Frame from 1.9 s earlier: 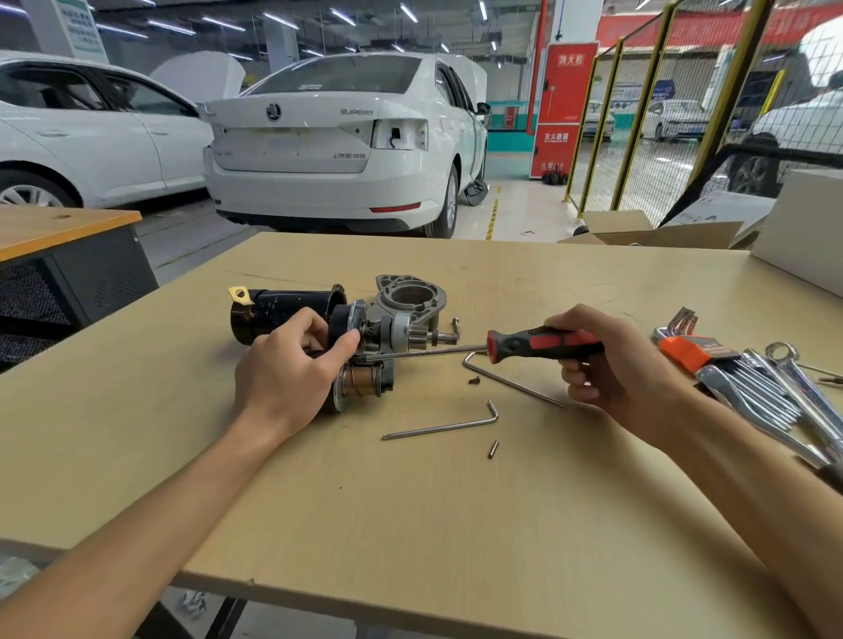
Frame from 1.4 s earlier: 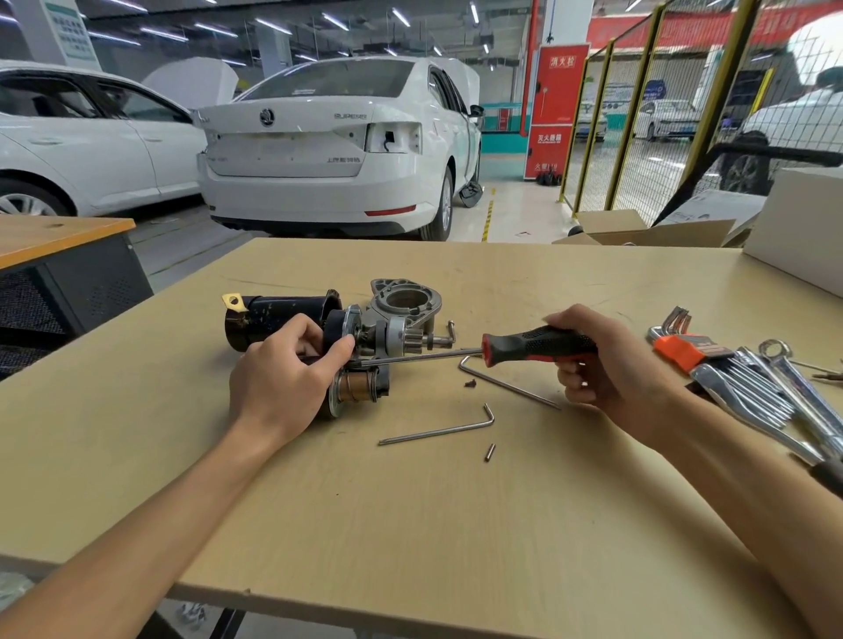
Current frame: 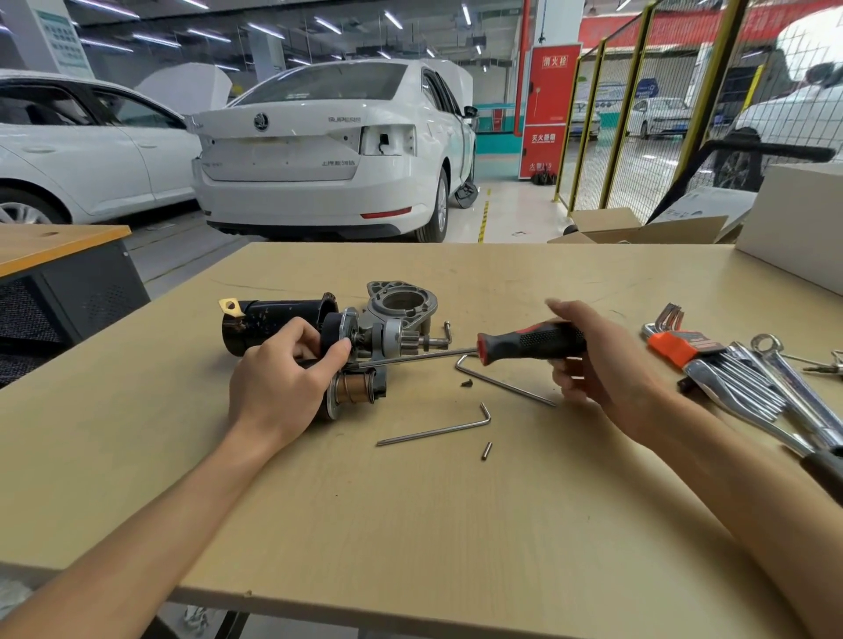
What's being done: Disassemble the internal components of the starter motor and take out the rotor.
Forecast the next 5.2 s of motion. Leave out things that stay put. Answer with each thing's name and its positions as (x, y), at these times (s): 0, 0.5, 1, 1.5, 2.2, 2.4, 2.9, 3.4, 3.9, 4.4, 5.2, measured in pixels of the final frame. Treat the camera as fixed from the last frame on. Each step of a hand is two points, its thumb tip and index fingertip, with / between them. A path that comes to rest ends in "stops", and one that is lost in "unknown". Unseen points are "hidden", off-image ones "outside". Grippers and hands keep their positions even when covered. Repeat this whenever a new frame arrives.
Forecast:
right hand: (545, 304)/(533, 339) (550, 295)/(538, 346) (548, 300)/(528, 335) (572, 274)/(514, 324) (536, 306)/(546, 350) (536, 320)/(531, 336) (529, 308)/(519, 349) (541, 310)/(539, 349) (532, 318)/(529, 350) (530, 323)/(543, 358) (532, 319)/(543, 355)

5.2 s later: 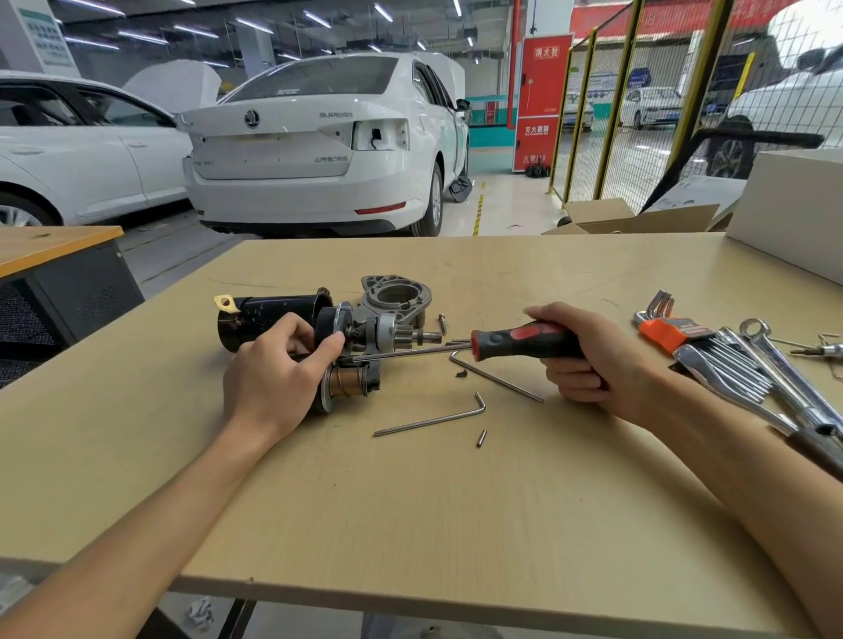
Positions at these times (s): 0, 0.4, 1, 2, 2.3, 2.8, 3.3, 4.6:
right hand: (523, 309)/(535, 344) (528, 305)/(546, 350) (522, 324)/(518, 336) (520, 315)/(519, 341) (521, 305)/(528, 348) (528, 300)/(542, 351) (528, 299)/(525, 346) (522, 305)/(522, 353)

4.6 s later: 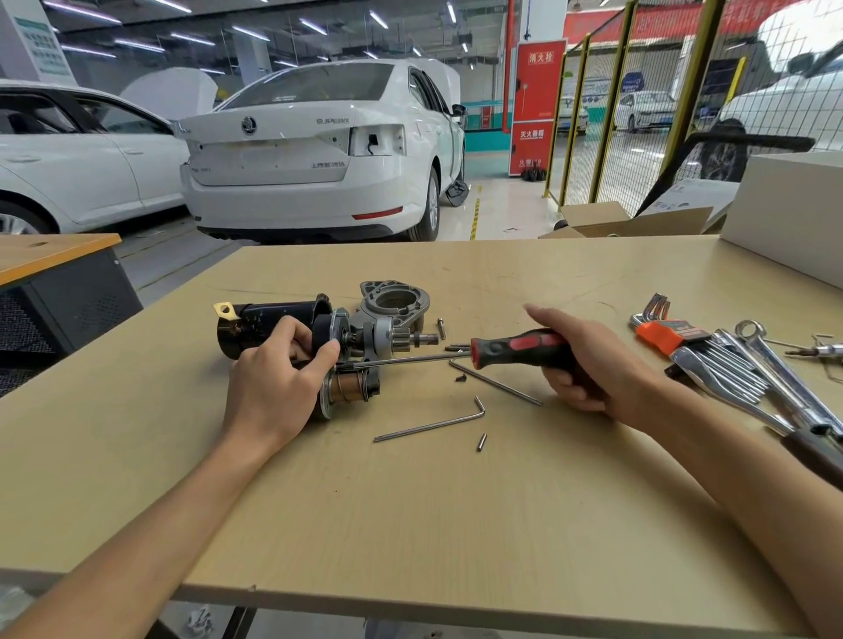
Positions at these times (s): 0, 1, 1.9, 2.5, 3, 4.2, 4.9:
right hand: (521, 309)/(520, 357) (521, 320)/(523, 355) (523, 313)/(519, 353) (524, 317)/(527, 345) (528, 317)/(527, 343) (543, 297)/(515, 345) (530, 314)/(530, 346)

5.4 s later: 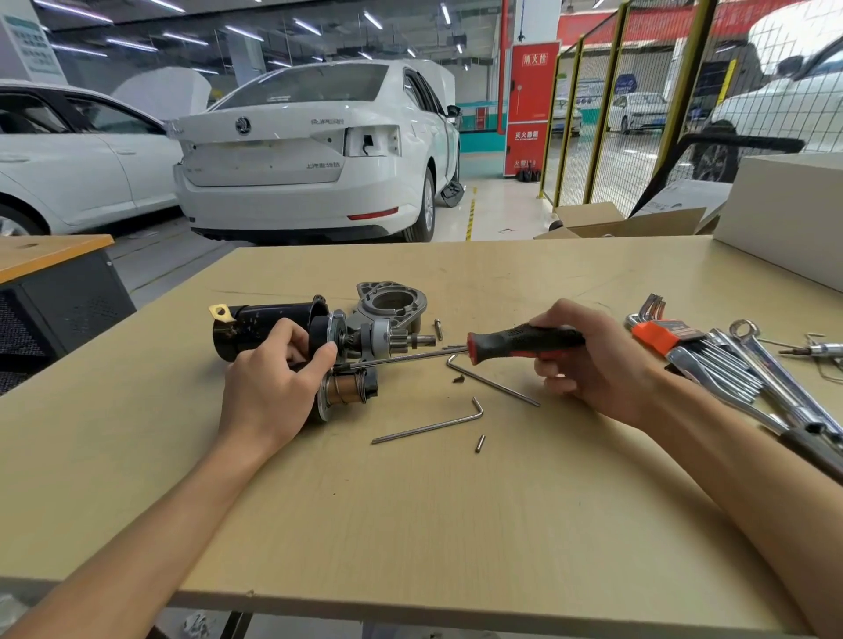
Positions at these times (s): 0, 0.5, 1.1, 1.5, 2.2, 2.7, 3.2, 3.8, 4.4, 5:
red and black screwdriver: (486, 347) (489, 345) (530, 344) (508, 356) (473, 359) stops
starter motor solenoid and plate assembly: (323, 368) (323, 367) (338, 367) (337, 365) (339, 365) (340, 363) (344, 369) (351, 362) (353, 358) (345, 348)
solenoid plunger with fork lever: (358, 386) (359, 386) (368, 385) (367, 385) (366, 384) (367, 384) (371, 392) (389, 375) (385, 376) (376, 357)
pinion drive gear with shaft: (387, 340) (388, 341) (402, 352) (401, 350) (388, 345) hidden hidden hidden hidden hidden
left hand: (332, 338)/(310, 353) (330, 339)/(310, 353) (325, 332)/(317, 356) (340, 340)/(321, 366) (320, 335)/(320, 362) (319, 335)/(319, 360) (331, 327)/(327, 366) (375, 372)/(342, 367) (344, 341)/(331, 375) (332, 317)/(328, 360)
right hand: (531, 322)/(530, 338) (529, 312)/(529, 331) (579, 294)/(572, 317) (536, 319)/(559, 311) (390, 357)/(395, 368) (362, 406)/(355, 365) (358, 407)/(358, 384) (373, 395)/(372, 374) (374, 390)/(379, 379) (385, 380)/(377, 359)

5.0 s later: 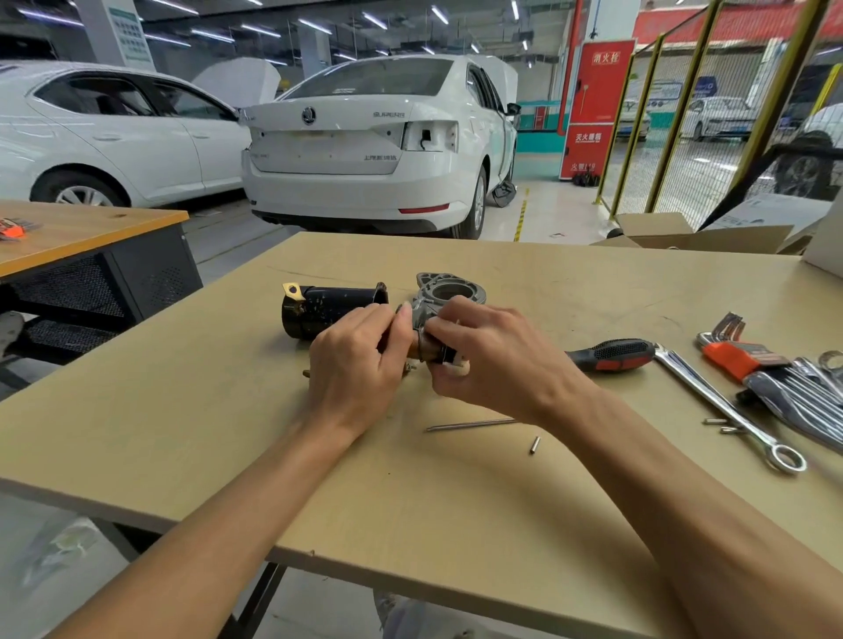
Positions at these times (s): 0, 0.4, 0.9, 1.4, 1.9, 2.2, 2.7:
starter motor solenoid and plate assembly: (408, 336) (408, 339) (416, 343) (427, 320) (447, 320) (449, 319) (439, 324)
solenoid plunger with fork lever: (436, 348) (434, 356) (444, 361) (471, 303) (491, 317) (495, 311) (520, 318)
left hand: (401, 305)/(391, 346) (399, 300)/(385, 346) (403, 305)/(386, 353) (465, 347)/(444, 284) (459, 314)/(447, 324) (458, 316)/(447, 319) (453, 325)/(439, 324)
right hand: (443, 371)/(437, 350) (450, 377)/(441, 358) (457, 386)/(445, 361) (459, 318)/(457, 311) (480, 294)/(485, 326) (495, 278)/(495, 317) (515, 274)/(515, 297)

